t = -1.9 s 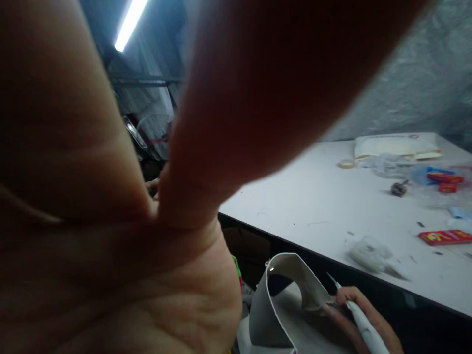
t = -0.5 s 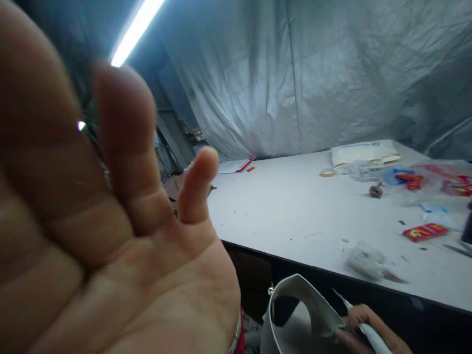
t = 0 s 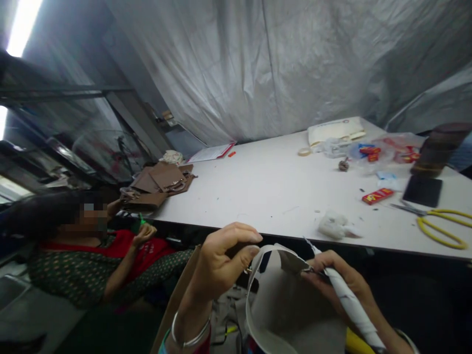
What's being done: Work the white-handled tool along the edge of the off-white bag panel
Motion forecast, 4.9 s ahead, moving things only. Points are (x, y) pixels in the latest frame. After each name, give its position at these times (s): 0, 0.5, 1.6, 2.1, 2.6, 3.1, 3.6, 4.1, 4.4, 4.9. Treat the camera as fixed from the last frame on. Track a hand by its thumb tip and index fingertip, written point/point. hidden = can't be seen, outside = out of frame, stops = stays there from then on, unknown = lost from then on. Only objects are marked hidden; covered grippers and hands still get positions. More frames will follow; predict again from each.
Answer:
white-handled pointed tool: (347, 297) (323, 296) (306, 271) (366, 279) (398, 265) (376, 239) (364, 238) (354, 234) (372, 243) (374, 253)
off-white bag panel: (294, 307) (275, 295) (286, 302) (235, 271) (277, 279) (320, 286) (320, 283) (317, 290) (317, 295) (320, 301)
left hand: (255, 250)/(260, 243) (254, 257)/(275, 229) (285, 253)/(286, 252) (218, 232)/(218, 235) unknown
right hand: (305, 272)/(311, 275) (296, 277)/(294, 284) (286, 254)/(285, 253) (336, 251)/(325, 245) (360, 241)/(357, 246) (350, 226)/(350, 229) (340, 227)/(342, 228) (333, 224)/(336, 226) (342, 228)/(344, 231) (346, 245)/(348, 260)

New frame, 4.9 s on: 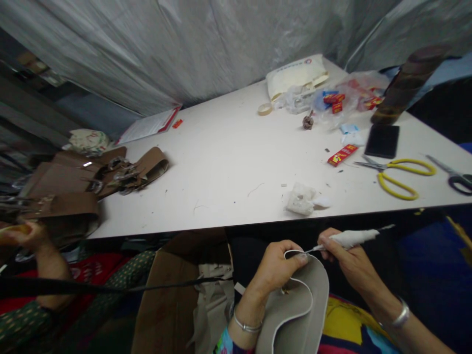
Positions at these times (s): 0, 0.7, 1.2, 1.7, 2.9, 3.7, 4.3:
white-handled pointed tool: (350, 239) (341, 242) (357, 226) (326, 222) (324, 237) (338, 282) (316, 266)
off-white bag panel: (296, 307) (298, 304) (292, 279) (280, 283) (283, 306) (284, 307) (287, 316)
left hand: (307, 260)/(306, 259) (305, 262)/(302, 262) (292, 249)/(286, 249) (279, 249)/(274, 247) (289, 256)/(284, 254) (286, 253)/(279, 252) (285, 260)/(280, 257)
right hand: (320, 236)/(321, 248) (312, 239)/(316, 252) (324, 215)/(322, 219) (307, 213)/(308, 209) (296, 240)/(299, 246) (299, 271)/(295, 271) (285, 258)/(290, 253)

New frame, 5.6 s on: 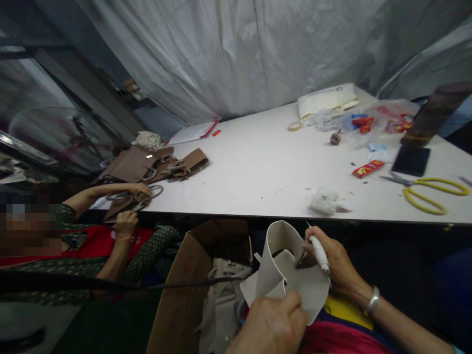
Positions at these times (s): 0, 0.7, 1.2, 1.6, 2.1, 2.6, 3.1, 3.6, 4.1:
white-handled pointed tool: (319, 253) (369, 265) (352, 265) (337, 266) (349, 272) (362, 270) (354, 267) (343, 257) (378, 237)
off-white bag panel: (286, 273) (287, 254) (252, 299) (311, 297) (321, 298) (323, 299) (318, 295) (317, 283) (319, 260)
left hand: (297, 318)/(301, 326) (253, 269)/(254, 286) (229, 228)/(221, 250) (291, 233)/(277, 256) (298, 231)/(282, 256) (311, 246)/(288, 256) (308, 249)/(315, 240) (318, 247)/(315, 241) (311, 229)/(304, 231)
right hand: (302, 244)/(307, 245) (335, 243)/(337, 238) unknown

